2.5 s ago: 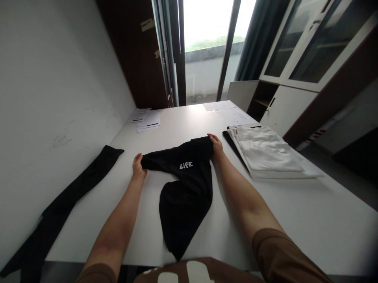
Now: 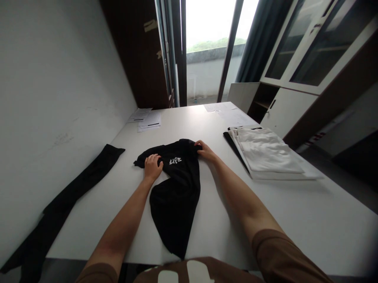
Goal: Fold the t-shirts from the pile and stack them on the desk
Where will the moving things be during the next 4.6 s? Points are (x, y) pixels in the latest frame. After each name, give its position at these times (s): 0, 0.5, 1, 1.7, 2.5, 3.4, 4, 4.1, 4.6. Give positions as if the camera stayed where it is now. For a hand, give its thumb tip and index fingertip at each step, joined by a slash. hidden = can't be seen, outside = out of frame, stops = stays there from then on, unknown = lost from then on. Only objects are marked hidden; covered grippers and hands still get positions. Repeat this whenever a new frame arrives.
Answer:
black t-shirt with white lettering: (176, 182) (176, 182) (177, 180) (178, 180) (180, 179) (184, 172) (185, 171) (181, 169) (174, 160)
left hand: (161, 162)/(162, 159) (159, 166)/(162, 168) (165, 165)/(163, 154) (171, 170)/(171, 164) (176, 176)/(177, 175) (165, 165)/(166, 165) (173, 172)/(171, 173) (167, 168)/(165, 169) (149, 161)/(149, 161)
right hand: (199, 153)/(196, 146) (197, 147)/(195, 142) (201, 143)/(201, 141) (194, 151)/(193, 144) (191, 153)/(192, 151) (210, 142)/(214, 139) stops

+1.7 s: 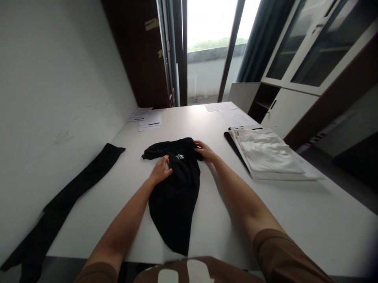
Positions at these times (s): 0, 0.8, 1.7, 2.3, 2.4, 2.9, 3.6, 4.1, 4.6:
black t-shirt with white lettering: (178, 179) (180, 179) (184, 172) (185, 171) (182, 168) (174, 160) (175, 159) (175, 163) (177, 171)
left hand: (171, 169)/(172, 164) (176, 176)/(177, 175) (166, 165)/(166, 164) (173, 172)/(171, 172) (167, 167)/(165, 168) (149, 161)/(149, 160) (171, 168)/(173, 163) (176, 172)/(177, 173) (193, 182)/(195, 183)
right hand: (194, 150)/(193, 144) (191, 153)/(192, 151) (210, 142)/(214, 138) (210, 142)/(214, 138) (210, 142)/(214, 138) (211, 142)/(213, 138) (209, 142)/(210, 139) stops

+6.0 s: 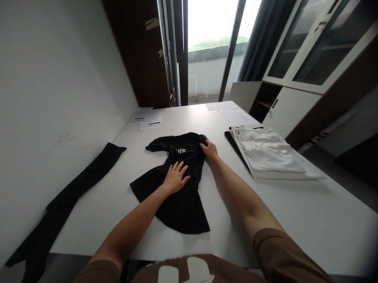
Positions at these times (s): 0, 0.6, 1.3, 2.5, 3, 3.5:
black t-shirt with white lettering: (177, 174) (177, 173) (173, 172) (168, 168) stops
right hand: (201, 144)/(202, 144) (194, 145)/(193, 144) (186, 151)/(191, 156) (184, 147)/(185, 154) (176, 158)/(178, 162) (187, 145)/(186, 148)

